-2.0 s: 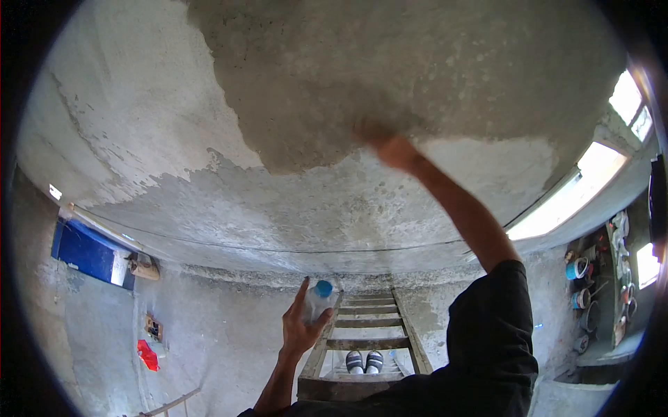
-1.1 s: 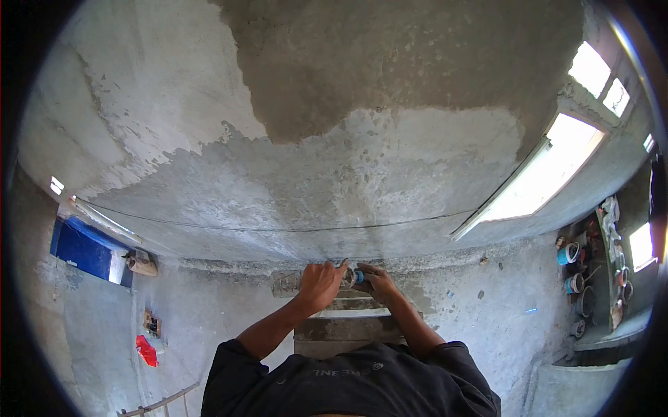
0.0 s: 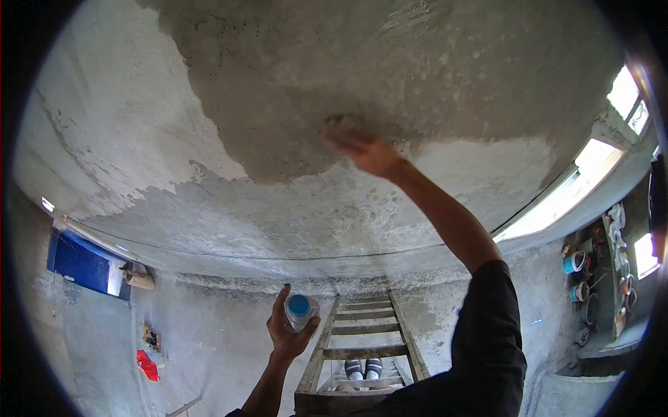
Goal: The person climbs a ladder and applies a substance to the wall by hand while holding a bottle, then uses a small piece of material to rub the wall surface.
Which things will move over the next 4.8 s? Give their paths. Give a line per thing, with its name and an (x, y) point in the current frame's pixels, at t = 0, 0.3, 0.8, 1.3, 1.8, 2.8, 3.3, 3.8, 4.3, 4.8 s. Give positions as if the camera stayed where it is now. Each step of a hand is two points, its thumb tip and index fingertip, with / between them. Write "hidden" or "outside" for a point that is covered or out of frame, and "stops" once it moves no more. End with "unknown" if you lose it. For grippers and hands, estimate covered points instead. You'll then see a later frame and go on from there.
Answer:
clear plastic bottle with blue cap: (301, 312) (296, 312) (287, 317) (292, 315) (308, 310) (314, 315) (324, 317) (312, 351) (333, 331) (318, 332)
small cement-stained sponge pad: (339, 128) (437, 24) (448, 31) (444, 36) (422, 44) (375, 120) (339, 202) (368, 331) (383, 319) (394, 309)
left hand: (316, 318)/(283, 287) (313, 318)/(278, 289) (304, 321)/(270, 294) (309, 320)/(275, 294) (328, 317)/(295, 286) (332, 320)/(300, 288) (337, 328)/(314, 295) (333, 357)/(334, 332) (344, 348)/(334, 311) (336, 341)/(312, 305)
right hand: (356, 140)/(329, 124) (411, 43)/(410, 4) (406, 62)/(403, 27) (422, 63)/(421, 28) (416, 84)/(404, 51) (388, 137)/(366, 119) (350, 212)/(328, 199) (368, 321)/(363, 320) (386, 314)/(384, 308) (392, 310)/(391, 301)

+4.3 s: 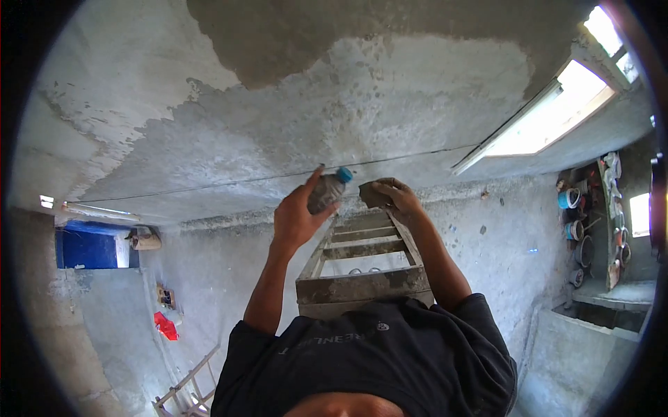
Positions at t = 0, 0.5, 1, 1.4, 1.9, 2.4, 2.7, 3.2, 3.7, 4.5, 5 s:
clear plastic bottle with blue cap: (326, 193) (311, 190) (311, 189) (291, 186) (297, 181) (303, 181) (310, 179) stops
small cement-stained sponge pad: (375, 194) (384, 182) (376, 171) outside outside outside (347, 42) (343, 35) (334, 38) outside outside
left hand: (338, 210)/(325, 172) (328, 198)/(303, 165) (325, 195)/(301, 167) (307, 190)/(281, 166) (310, 186)/(286, 163) (317, 187)/(292, 163) (324, 184)/(300, 160) stops
right hand: (376, 187)/(375, 184) (381, 181)/(380, 176) (376, 162)/(373, 161) outside outside outside (356, 37)/(339, 29) (351, 32)/(335, 18) (341, 32)/(325, 31) outside outside

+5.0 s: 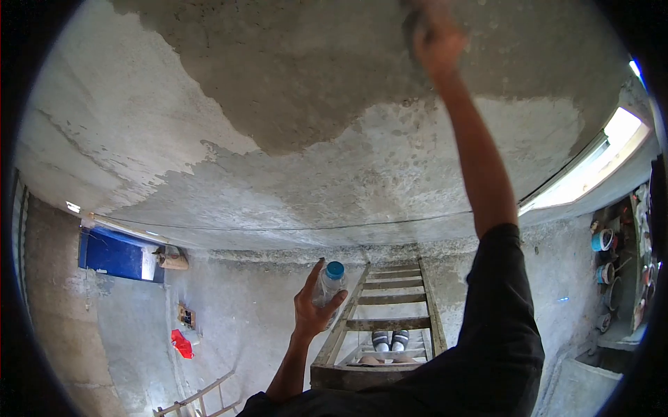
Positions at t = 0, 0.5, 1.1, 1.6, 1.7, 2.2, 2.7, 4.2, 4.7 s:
clear plastic bottle with blue cap: (330, 285) (317, 315) (333, 318) (293, 284) (289, 282) (302, 276) (308, 276) (316, 281) (315, 285)
small cement-stained sponge pad: (423, 17) (372, 277) (380, 301) (431, 47) (411, 15) (429, 19) (400, 31) (403, 12) (395, 17)
left hand: (345, 293)/(321, 260) (338, 321)/(329, 289) (349, 329)/(347, 296) (310, 291)/(278, 262) (305, 288)/(272, 262) (316, 280)/(287, 256) (325, 281)/(294, 256) (333, 287)/(304, 260) (331, 291)/(302, 264)
right hand: (412, 36)/(404, 12) (368, 271)/(367, 266) (372, 295)/(371, 291) (431, 52)/(435, 22) (413, 30)/(413, 3) (423, 9)/outside (382, 43)/(362, 21) (389, 40)/(375, 9) (395, 42)/(380, 11)

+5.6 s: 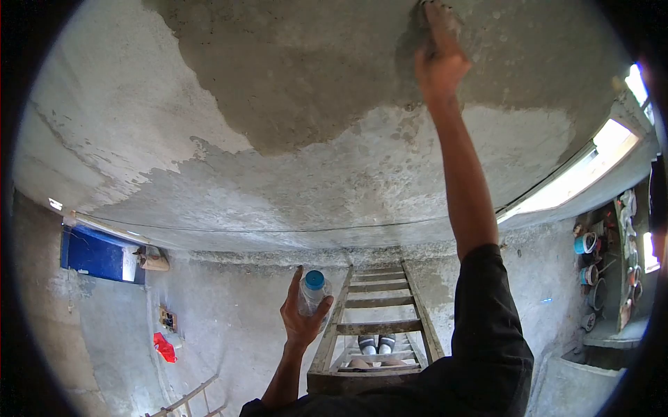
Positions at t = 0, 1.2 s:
small cement-stained sponge pad: (436, 23) (354, 149)
right hand: (425, 49)/(421, 13) (362, 155)/(348, 140)

